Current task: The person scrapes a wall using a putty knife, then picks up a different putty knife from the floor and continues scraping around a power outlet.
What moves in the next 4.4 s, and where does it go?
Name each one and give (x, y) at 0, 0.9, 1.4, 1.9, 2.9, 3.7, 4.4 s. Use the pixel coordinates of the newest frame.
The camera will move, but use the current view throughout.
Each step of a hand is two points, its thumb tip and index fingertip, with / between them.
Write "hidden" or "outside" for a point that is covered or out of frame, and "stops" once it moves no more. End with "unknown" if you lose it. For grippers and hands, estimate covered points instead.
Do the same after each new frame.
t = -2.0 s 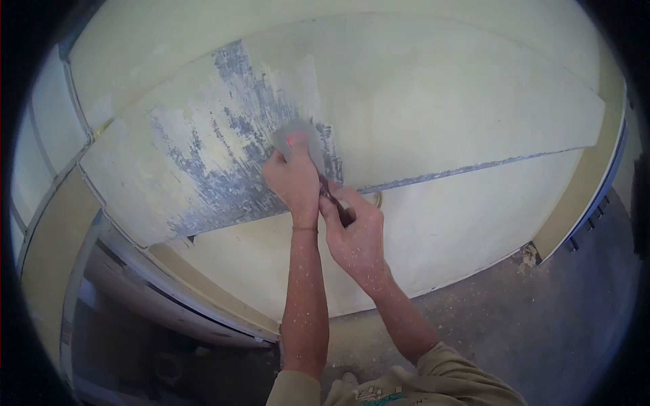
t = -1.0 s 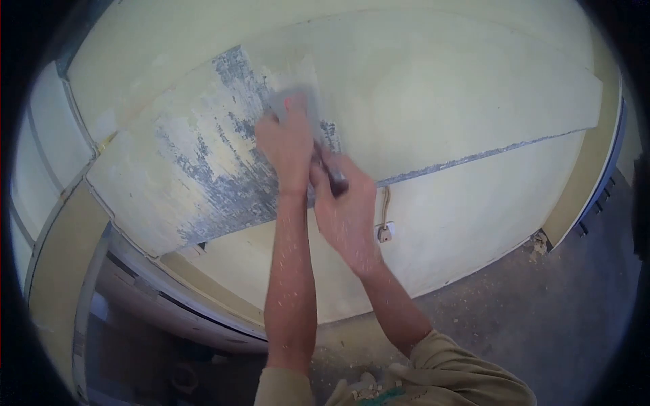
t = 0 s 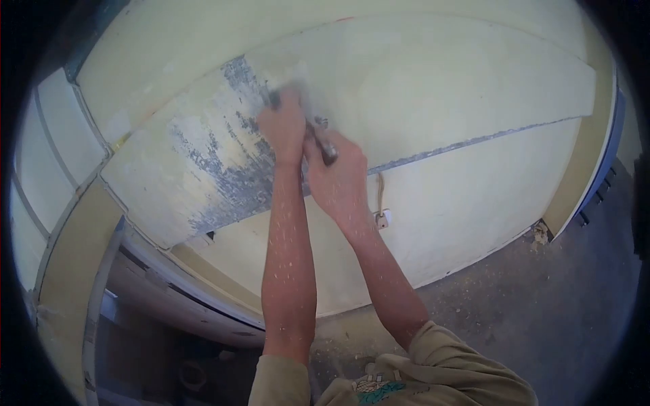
metal putty knife with dark handle: (309, 124) (320, 174) (408, 333) (406, 335) (399, 340) (336, 184) (331, 161)
left hand: (293, 95)/(291, 108) (304, 134)/(306, 147) (340, 327)/(333, 322) unknown
right hand: (316, 145)/(317, 141) (322, 189)/(324, 183) (410, 337)/(415, 334) unknown

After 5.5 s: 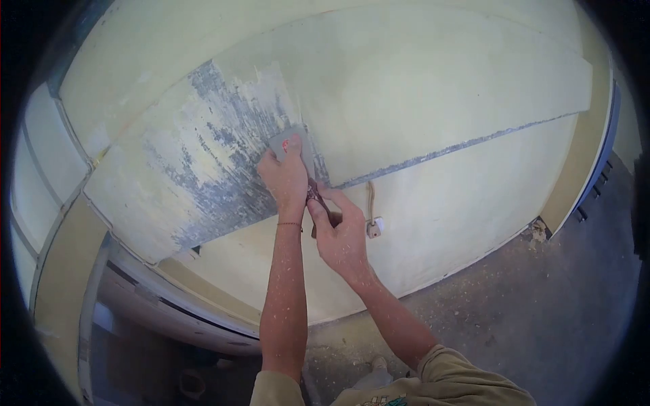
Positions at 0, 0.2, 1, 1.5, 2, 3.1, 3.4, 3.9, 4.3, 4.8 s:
metal putty knife with dark handle: (309, 177) (305, 167) (312, 178) (294, 138) (308, 178) (308, 165) (296, 124) (306, 146) (297, 132) (290, 104)
left hand: (292, 136)/(291, 146) (289, 125)/(285, 140) (292, 132)/(291, 146) (280, 98)/(275, 110) (292, 137)/(287, 148) (287, 122)/(283, 134) (277, 77)/(265, 93) (285, 104)/(281, 122) (278, 91)/(276, 110) (271, 62)/(261, 84)
right hand: (313, 202)/(314, 190) (306, 191)/(305, 183) (316, 197)/(316, 187) (292, 165)/(290, 161) (312, 202)/(316, 194) (313, 186)/(313, 179) (300, 144)/(299, 140) (312, 168)/(314, 157) (302, 157)/(303, 149) (292, 124)/(298, 116)

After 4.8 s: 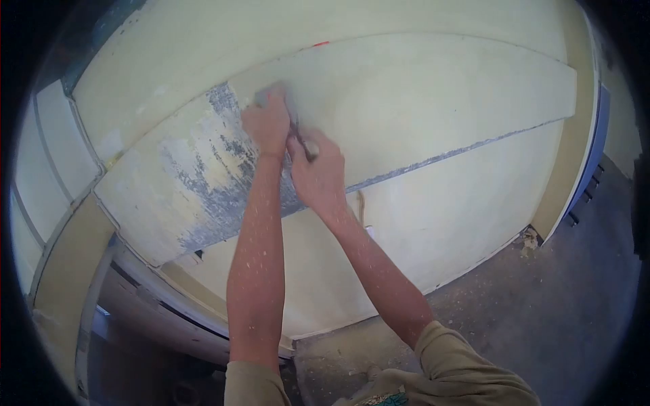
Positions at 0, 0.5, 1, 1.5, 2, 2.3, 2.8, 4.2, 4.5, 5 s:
metal putty knife with dark handle: (292, 122) (294, 127) (397, 320) (442, 353) (471, 371) outside (458, 359) (336, 227) stops
left hand: (276, 87)/(268, 104) (279, 91)/(268, 107) (333, 321)/(341, 334) outside outside outside outside (325, 206)/(327, 212) stops
right hand: (295, 138)/(299, 132) (301, 140)/(303, 135) (412, 338)/(411, 337) outside (470, 374)/(473, 378) (470, 405)/outside (457, 359)/(462, 363) (341, 251)/(340, 242) stops

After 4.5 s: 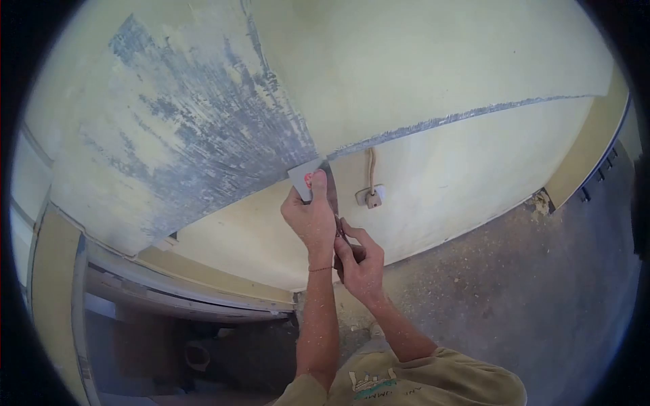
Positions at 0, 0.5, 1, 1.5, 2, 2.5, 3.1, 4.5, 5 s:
metal putty knife with dark handle: (332, 205) (335, 208) (330, 202) (333, 208) (323, 201) (331, 208) (325, 196) (327, 195) (323, 166)
left hand: (318, 173)/(322, 181) (320, 176)/(326, 182) (312, 163)/(316, 177) (317, 173)/(322, 184) (308, 159)/(310, 177) (315, 172)/(320, 178) (311, 156)/(313, 164) (308, 161)/(313, 177) (300, 111)/(294, 129)
right hand: (339, 239)/(338, 223) (345, 239)/(345, 223) (337, 235)/(336, 220) (341, 240)/(341, 225) (328, 234)/(329, 220) (344, 251)/(346, 226) (332, 242)/(333, 226) (337, 236)/(336, 217) (332, 204)/(330, 183)

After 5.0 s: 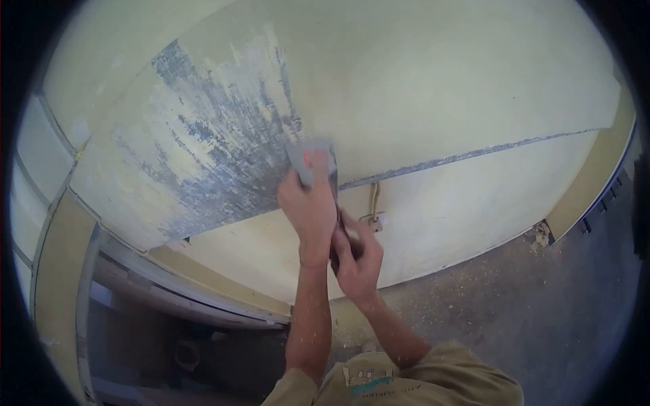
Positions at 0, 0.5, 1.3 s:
metal putty knife with dark handle: (333, 198) (336, 227) (337, 210)
left hand: (319, 151)/(311, 163) (321, 195)/(325, 201) (328, 169)/(324, 182)
right hand: (338, 229)/(338, 212) (341, 259)/(342, 245) (342, 244)/(341, 229)

